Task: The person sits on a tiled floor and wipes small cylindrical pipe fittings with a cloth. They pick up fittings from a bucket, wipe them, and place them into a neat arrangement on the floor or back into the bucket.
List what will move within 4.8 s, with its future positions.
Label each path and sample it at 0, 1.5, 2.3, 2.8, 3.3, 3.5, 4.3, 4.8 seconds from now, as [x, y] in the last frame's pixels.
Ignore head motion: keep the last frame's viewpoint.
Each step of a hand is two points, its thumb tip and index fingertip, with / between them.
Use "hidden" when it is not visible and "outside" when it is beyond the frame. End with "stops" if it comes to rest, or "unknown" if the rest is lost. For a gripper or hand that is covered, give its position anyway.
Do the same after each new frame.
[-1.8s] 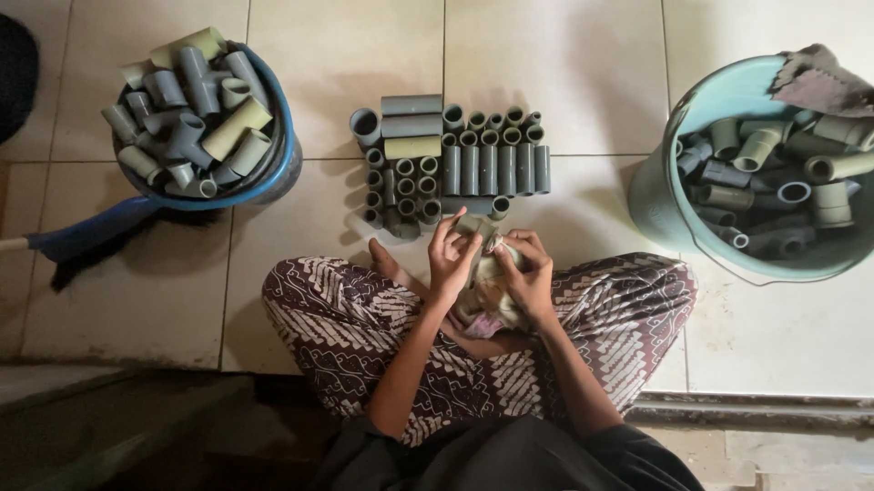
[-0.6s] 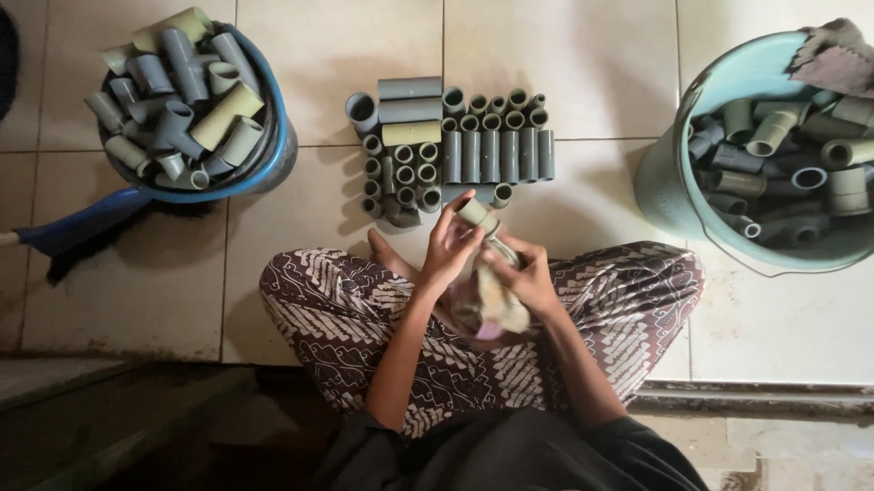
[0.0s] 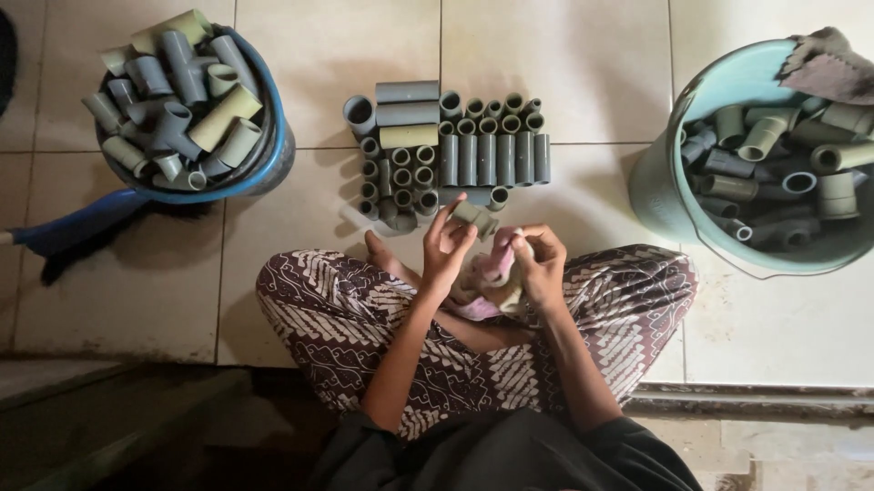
stained cream and pink cloth: [492, 280] [483, 291] [498, 287] [487, 286] [508, 278] [528, 263] [569, 256] [583, 255]
pale green pipe fitting: [474, 218] [481, 218] [461, 213] [484, 232] [435, 208] [453, 199] [518, 186] [519, 186]
left hand: [476, 228]/[461, 194] [491, 241]/[465, 197] [467, 220]/[448, 198] [492, 242]/[479, 223] [451, 216]/[424, 188] [467, 210]/[449, 181] [525, 208]/[538, 182] [529, 209]/[542, 172]
right hand: [509, 235]/[512, 236] [479, 250]/[471, 254] [507, 235]/[500, 220] [501, 234]/[504, 237] [522, 224]/[521, 223] [569, 214]/[568, 212] [626, 217]/[621, 215] [617, 215]/[617, 210]

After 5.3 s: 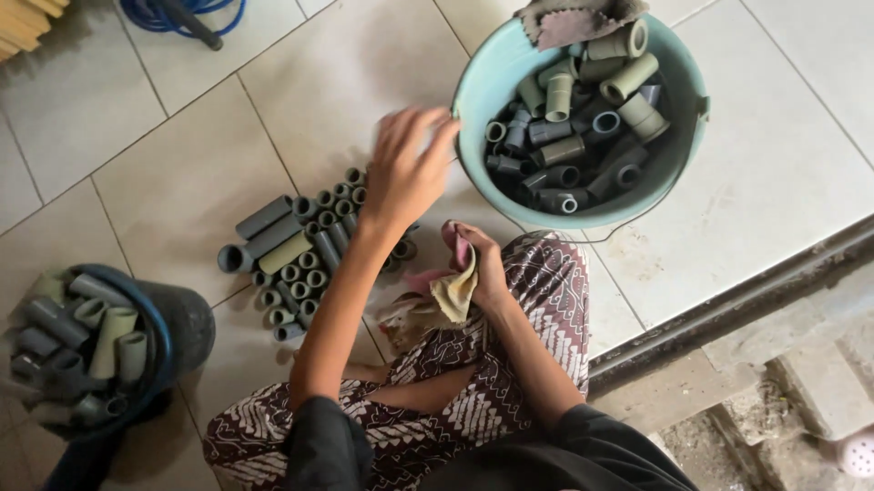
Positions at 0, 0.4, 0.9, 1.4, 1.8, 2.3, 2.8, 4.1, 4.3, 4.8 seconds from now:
stained cream and pink cloth: [444, 286] [453, 283] [458, 288] [459, 294] [465, 303] [451, 292] [414, 320] [385, 338] [387, 341] [381, 346]
pale green pipe fitting: [628, 78] [628, 78] [628, 78] [628, 78] [621, 94] [533, 113] [397, 273] [390, 295] [383, 292] [373, 299]
left hand: [441, 137]/[461, 121] [528, 135]/[532, 133] [531, 150]/[542, 119] [625, 122]/[641, 90] [644, 148]/[627, 116] [530, 147]/[531, 109] [396, 303]/[380, 286] [367, 305]/[357, 296] [375, 313]/[365, 308] [357, 314]/[350, 298]
right hand: [460, 227]/[454, 226] [462, 235]/[453, 229] [462, 242]/[457, 238] [461, 246]/[469, 256] [463, 246]/[464, 249] [465, 235]/[462, 244] [394, 286]/[401, 272] [369, 301]/[372, 293] [364, 307]/[367, 301] [365, 316]/[368, 316]

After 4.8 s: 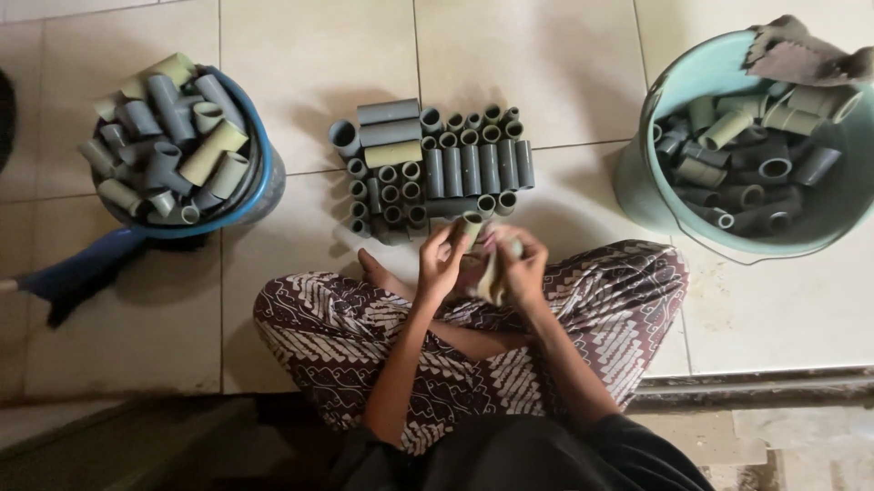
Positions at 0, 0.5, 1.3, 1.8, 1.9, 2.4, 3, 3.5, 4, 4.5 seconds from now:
stained cream and pink cloth: [490, 271] [487, 273] [486, 274] [492, 263] [493, 267] [496, 269] [468, 268] [469, 283] [476, 270] [494, 304]
pale green pipe fitting: [466, 232] [479, 241] [467, 239] [472, 238] [469, 243] [474, 243] [437, 228] [456, 237] [452, 234] [460, 244]
left hand: [466, 234]/[464, 218] [472, 242]/[471, 226] [466, 246]/[455, 227] [477, 246]/[471, 222] [478, 245]/[473, 221] [485, 254]/[465, 229] [438, 229]/[422, 211] [462, 243]/[450, 214] [461, 237]/[444, 217] [467, 250]/[456, 223]
right hand: [487, 237]/[492, 239] [487, 234]/[487, 232] [473, 240]/[474, 237] [493, 224]/[497, 217] [487, 235]/[493, 229] [491, 239]/[497, 232] [462, 261]/[456, 243] [460, 261]/[449, 253] [461, 258]/[460, 255] [480, 269]/[468, 261]

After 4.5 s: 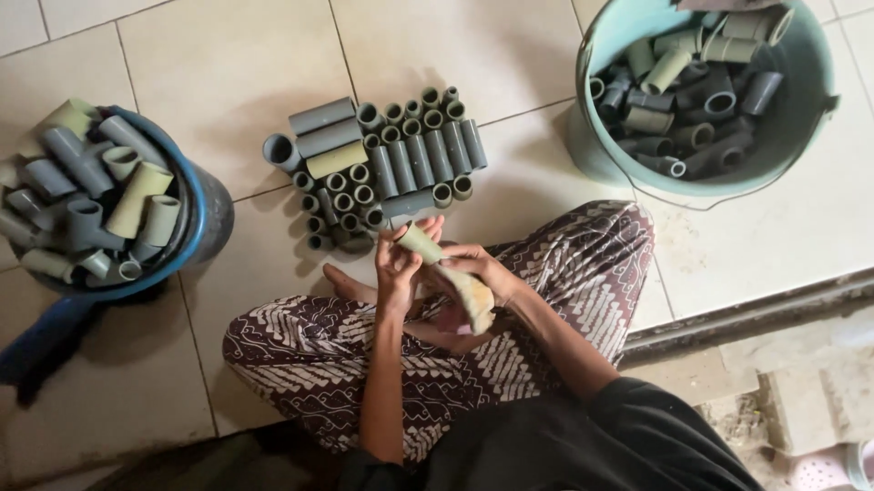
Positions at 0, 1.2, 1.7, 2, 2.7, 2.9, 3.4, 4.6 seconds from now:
stained cream and pink cloth: [464, 300] [447, 306] [446, 271] [442, 272] [460, 280] [459, 291] [455, 298] [443, 288]
left hand: [425, 251]/[409, 225] [405, 242]/[400, 214] [442, 237]/[432, 231] [431, 235]/[425, 231] [435, 241]/[414, 226] [431, 249]/[402, 223] [419, 246]/[383, 223] [421, 235]/[403, 226]
right hand: [443, 268]/[430, 262] [426, 274]/[425, 289] [438, 241]/[434, 233] [434, 244]/[432, 247] [447, 250]/[438, 249] [436, 266]/[432, 270] [436, 264]/[426, 266] [435, 262]/[424, 262]

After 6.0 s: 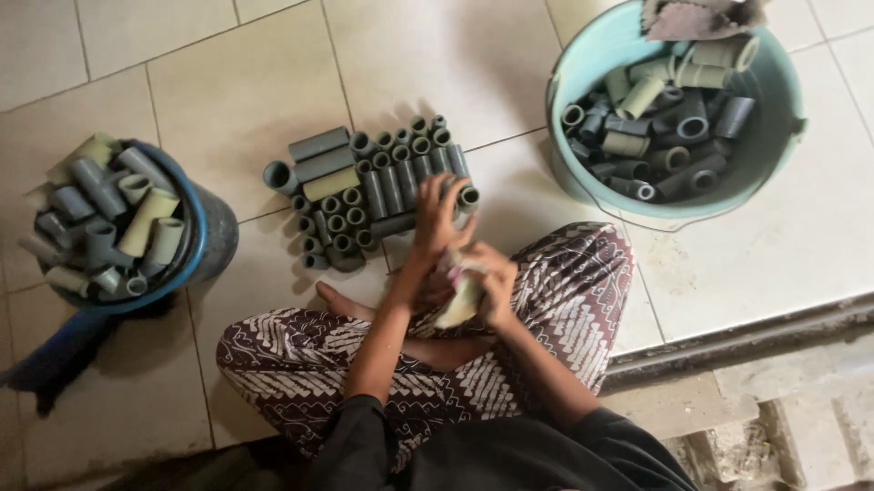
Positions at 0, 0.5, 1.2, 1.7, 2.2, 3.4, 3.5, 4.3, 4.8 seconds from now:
stained cream and pink cloth: [459, 293] [484, 268] [490, 272] [495, 265] [487, 246] [413, 302] [417, 288] [427, 302] [418, 317]
gray T-shaped pipe fitting: hidden hidden hidden [672, 86] [472, 198] [379, 264] [385, 264] [389, 272] [378, 276]
left hand: [477, 213]/[470, 179] [604, 94]/[575, 119] [684, 118]/[700, 101] [660, 72]/[659, 50] [457, 166]/[452, 162] [366, 247]/[380, 232] [371, 251]/[376, 234] [379, 257]/[366, 237] [389, 265]/[380, 239]
right hand: [476, 270]/[447, 265] [480, 222]/[471, 230] [494, 213]/[484, 202] [487, 218]/[475, 228] [502, 196]/[491, 191] [395, 274]/[399, 271] [410, 255]/[415, 254] [400, 269]/[403, 264] [402, 290]/[395, 285]

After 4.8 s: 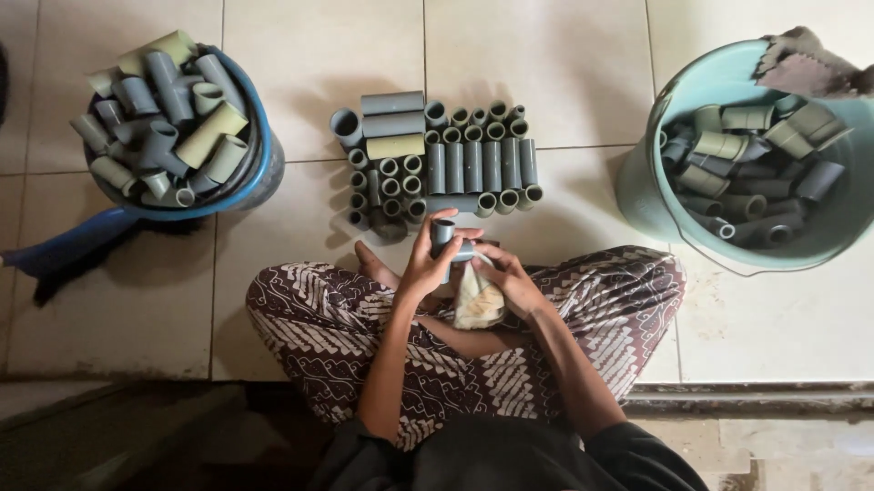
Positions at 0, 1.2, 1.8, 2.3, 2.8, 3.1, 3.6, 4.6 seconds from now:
stained cream and pink cloth: [477, 296] [480, 295] [489, 293] [491, 284] [497, 262] [488, 268] [479, 271] [497, 294]
gray T-shaped pipe fitting: [448, 245] [452, 234] [466, 237] [464, 244] [454, 230] [456, 230] [447, 237] [468, 253]
left hand: [463, 237]/[459, 209] [455, 237]/[447, 211] [458, 245]/[452, 211] [446, 228]/[457, 228] [459, 256]/[439, 203] [468, 241]/[443, 200] [463, 241]/[440, 202] [468, 255]/[467, 238]
right hand: [468, 266]/[460, 259] [471, 263]/[464, 263] [485, 261]/[480, 268] [470, 262]/[475, 248] [507, 232]/[510, 224] [481, 242]/[483, 235] [471, 247]/[467, 247] [492, 257]/[488, 266]

